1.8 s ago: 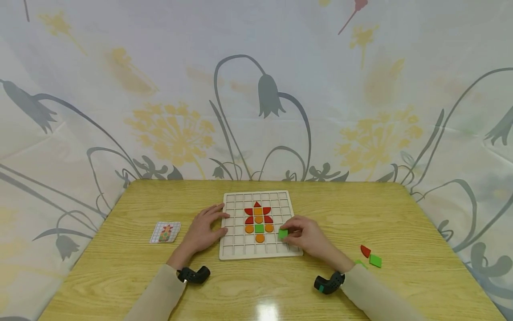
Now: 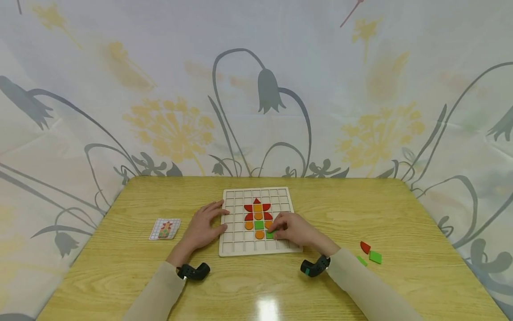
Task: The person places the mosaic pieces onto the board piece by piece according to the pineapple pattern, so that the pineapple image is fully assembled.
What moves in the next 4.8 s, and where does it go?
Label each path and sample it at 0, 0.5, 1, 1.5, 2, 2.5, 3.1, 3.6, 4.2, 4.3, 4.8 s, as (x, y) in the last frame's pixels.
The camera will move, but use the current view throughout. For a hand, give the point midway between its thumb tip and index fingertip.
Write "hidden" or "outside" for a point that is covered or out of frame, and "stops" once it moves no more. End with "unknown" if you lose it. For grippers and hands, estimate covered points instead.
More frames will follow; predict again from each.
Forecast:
green square tile: (375, 257) (375, 257) (375, 257) (375, 256) (373, 254) (370, 251) (363, 232) (316, 224) (259, 233) (254, 235) (250, 236)
right hand: (273, 233) (304, 220) (365, 232) (375, 250) (375, 251) (369, 248) (361, 229) (317, 223) (263, 233) (258, 234) (253, 237)

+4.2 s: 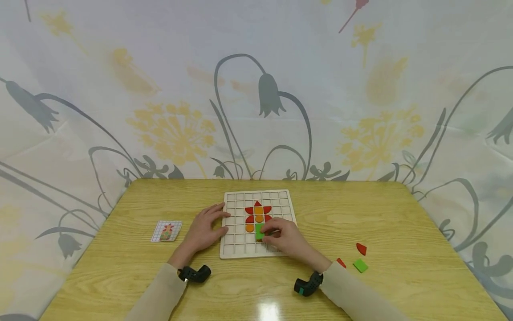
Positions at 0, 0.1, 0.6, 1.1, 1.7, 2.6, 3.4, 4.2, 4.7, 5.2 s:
green square tile: (361, 266) (361, 266) (361, 266) (361, 266) (361, 266) (361, 266) (359, 264) (358, 262) (340, 237) (293, 234)
right hand: (263, 235) (259, 236) (254, 239) (253, 240) (255, 238) (324, 232) (355, 263) (355, 261) (341, 235) (295, 232)

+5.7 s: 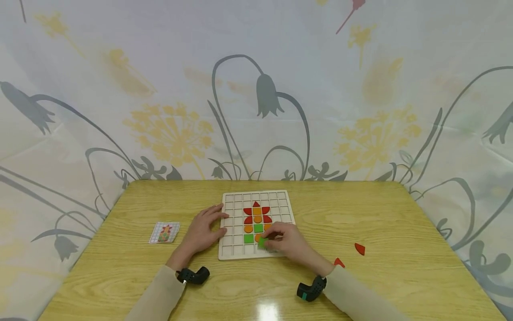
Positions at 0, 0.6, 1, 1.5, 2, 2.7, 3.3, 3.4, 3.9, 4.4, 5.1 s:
red quarter-circle tile: (360, 249) (360, 249) (360, 249) (360, 249) (360, 249) (359, 249) (359, 239) (355, 238) (319, 237) (279, 242) (272, 246)
right hand: (264, 240) (262, 246) (262, 245) (294, 229) (352, 233) (358, 248) (356, 239) (352, 237) (317, 238) (285, 242) (274, 245)

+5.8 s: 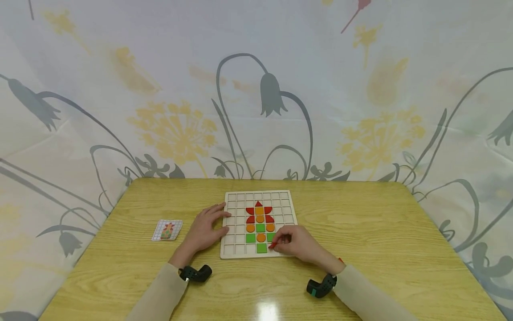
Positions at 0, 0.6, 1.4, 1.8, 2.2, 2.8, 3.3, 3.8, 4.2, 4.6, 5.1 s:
red quarter-circle tile: (341, 260) (341, 260) (341, 260) (341, 260) (341, 260) (339, 263) (332, 246) (291, 246) (266, 242) (253, 247) (251, 246)
right hand: (276, 246) (276, 248) (280, 243) (315, 238) (339, 256) (340, 260) (331, 245) (293, 243) (267, 242) (256, 248) (255, 249)

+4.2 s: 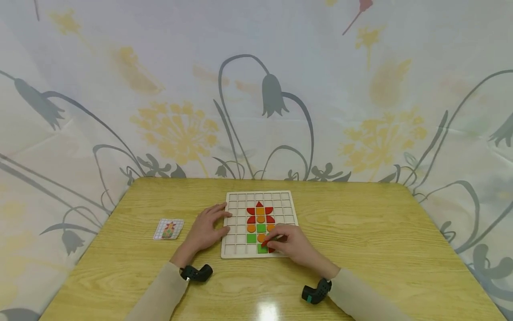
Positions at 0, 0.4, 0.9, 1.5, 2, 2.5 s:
red quarter-circle tile: (266, 242) (254, 246) stops
right hand: (268, 242) (257, 248) stops

